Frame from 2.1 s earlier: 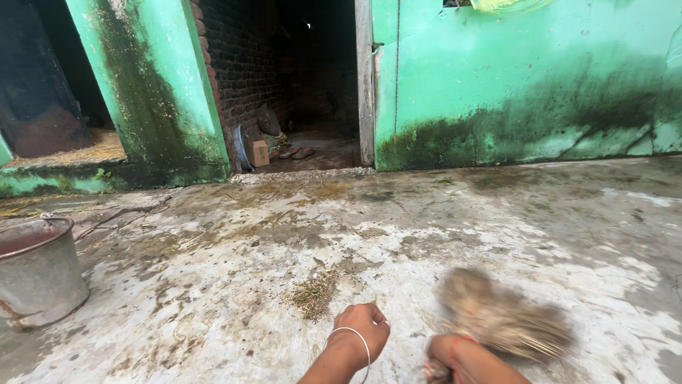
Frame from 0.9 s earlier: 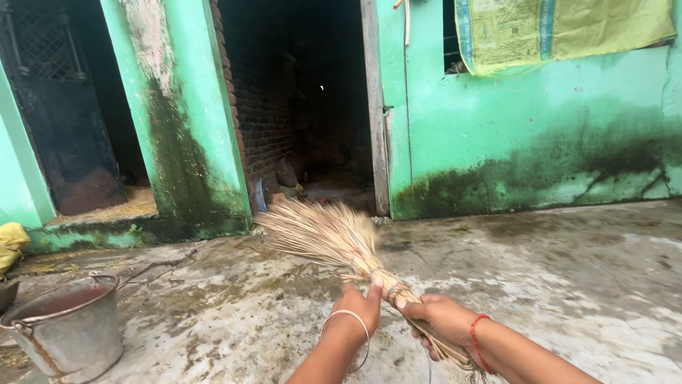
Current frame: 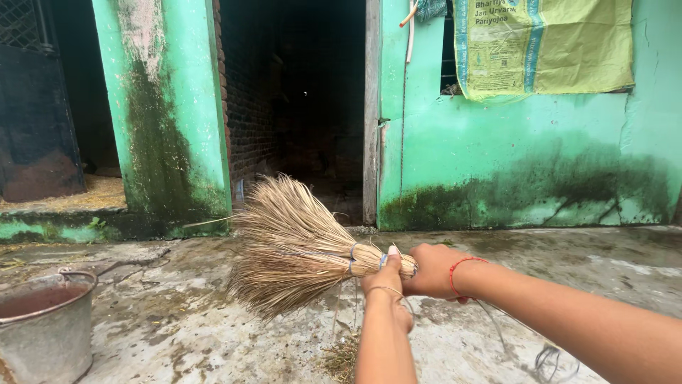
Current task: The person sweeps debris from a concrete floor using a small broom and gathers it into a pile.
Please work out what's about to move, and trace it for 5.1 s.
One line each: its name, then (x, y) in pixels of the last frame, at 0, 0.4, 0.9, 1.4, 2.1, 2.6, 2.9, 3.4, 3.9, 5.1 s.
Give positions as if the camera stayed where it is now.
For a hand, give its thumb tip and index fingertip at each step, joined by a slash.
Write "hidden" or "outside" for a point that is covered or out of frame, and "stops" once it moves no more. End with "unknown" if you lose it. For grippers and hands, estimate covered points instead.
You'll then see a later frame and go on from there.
straw hand broom: (341, 259) (327, 330) (379, 326) outside (395, 370) outside (349, 332) (311, 358) outside (297, 330)
left hand: (394, 248)/(389, 257) (331, 261)/(337, 289) (273, 314)/(263, 332) (289, 346)/(281, 361) (348, 295)/(348, 309) (342, 303)/(340, 308) (328, 305)/(320, 306) (285, 291)/(274, 284) (214, 328)/(206, 316) (256, 322)/(246, 308)
right hand: (399, 290)/(424, 275) (402, 346)/(433, 348) (423, 344)/(447, 321) outside (435, 379)/(449, 354) outside (389, 362)/(417, 353) (359, 369)/(378, 361) outside (295, 368)/(303, 352)

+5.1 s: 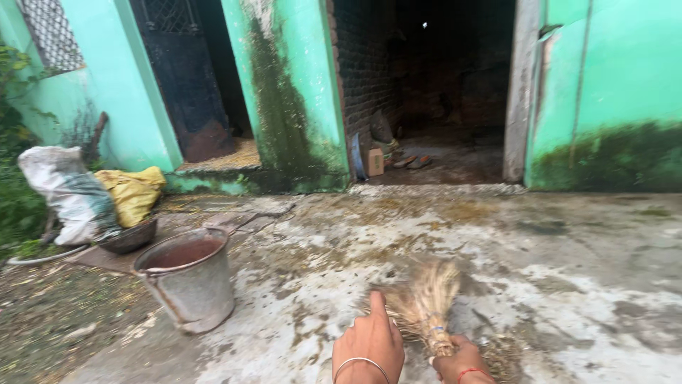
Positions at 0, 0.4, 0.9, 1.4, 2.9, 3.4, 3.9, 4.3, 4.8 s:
straw hand broom: (429, 318) (387, 299) (487, 285) (549, 311) (468, 274) (403, 355) (510, 359) (451, 309) (557, 372)
left hand: (392, 323)/(378, 303) (446, 282)/(437, 266) (463, 294)/(452, 277) (494, 304)/(479, 282) (411, 344)/(375, 336) (383, 370)/(366, 356) outside/(420, 356) (436, 366)/(413, 345) outside
right hand: (431, 361)/(438, 344) (469, 350)/(463, 312) (563, 343)/(565, 322) (652, 359)/(651, 339) (385, 250)/(394, 258) (415, 309)/(423, 311) (412, 323)/(417, 319) (455, 349)/(459, 335) (507, 364)/(515, 350)

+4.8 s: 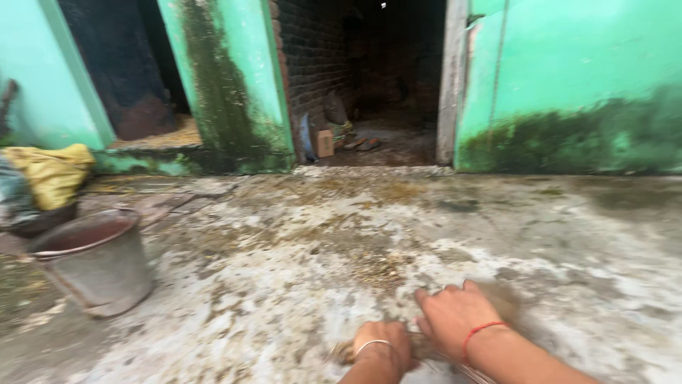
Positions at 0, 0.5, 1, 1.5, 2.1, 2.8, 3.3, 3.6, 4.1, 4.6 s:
straw hand broom: (469, 325) (559, 242) (507, 291) (541, 301) (491, 113) hidden hidden hidden hidden hidden
left hand: (414, 364)/(394, 342) (538, 317)/(524, 292) (454, 318)/(456, 310) (424, 295)/(431, 295) (439, 101)/(429, 128) outside unknown
right hand: (416, 320)/(427, 307) (516, 271)/(519, 283) (492, 310)/(504, 326) (533, 309)/(552, 326) (489, 162)/(500, 166) unknown

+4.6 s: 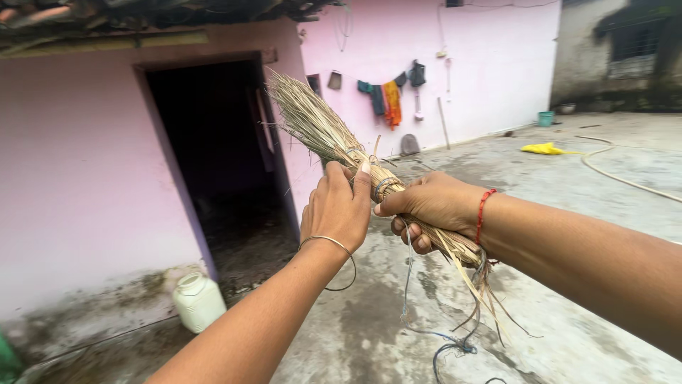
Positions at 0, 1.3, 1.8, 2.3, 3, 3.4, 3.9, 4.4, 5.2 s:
straw hand broom: (368, 176) outside outside outside outside outside outside outside outside
left hand: (365, 172)/(347, 182) outside outside outside outside outside outside outside outside
right hand: (380, 211)/(392, 215) outside outside outside outside outside outside outside outside

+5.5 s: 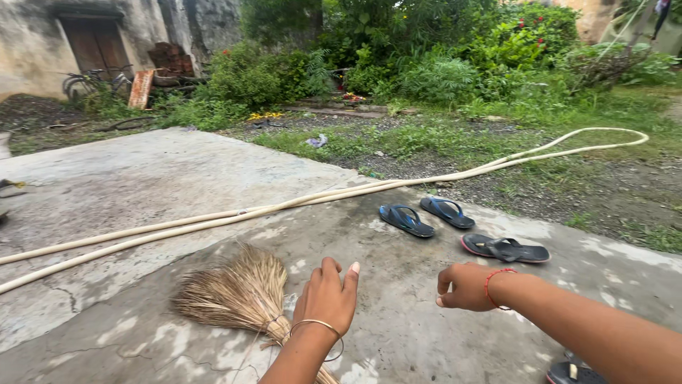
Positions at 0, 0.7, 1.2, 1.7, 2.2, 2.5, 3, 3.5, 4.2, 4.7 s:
black flip-flop with pink edge: (575, 373) (575, 373) outside (554, 376) (460, 259) (419, 220) (363, 237) (403, 254) (467, 266) (460, 261)
left hand: (354, 268)/(336, 271) (426, 297)/(406, 301) (438, 307)/(418, 312) (446, 293)/(422, 296) (414, 222)/(407, 215) (395, 221)/(382, 209) (349, 227)/(331, 223) (372, 256)/(359, 255) (443, 269)/(431, 267) (434, 264)/(421, 260)
right hand: (438, 300)/(445, 295) (481, 308)/(485, 297) (596, 383)/outside (519, 363)/(520, 352) (410, 236)/(415, 226) (394, 195)/(395, 194) (368, 204)/(368, 204) (437, 240)/(437, 235) (496, 281)/(501, 280) (483, 265)/(491, 262)

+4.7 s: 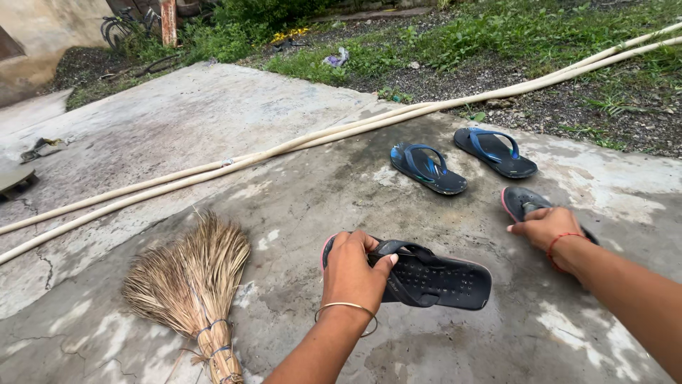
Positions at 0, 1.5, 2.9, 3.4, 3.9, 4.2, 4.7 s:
straw hand broom: (202, 304) (202, 304) (189, 277) (62, 163) (345, 68) outside outside
black flip-flop with pink edge: (410, 274) outside outside hidden hidden hidden hidden
black flip-flop with pink edge: (546, 222) outside outside hidden hidden hidden hidden
left hand: (393, 261)/(375, 254) outside outside outside (322, 124)/(290, 118) (531, 151)/(473, 133) outside
right hand: (512, 233)/(528, 226) outside (222, 306)/(231, 302) (116, 216)/(142, 218) (378, 140)/(417, 152) (619, 216)/outside outside

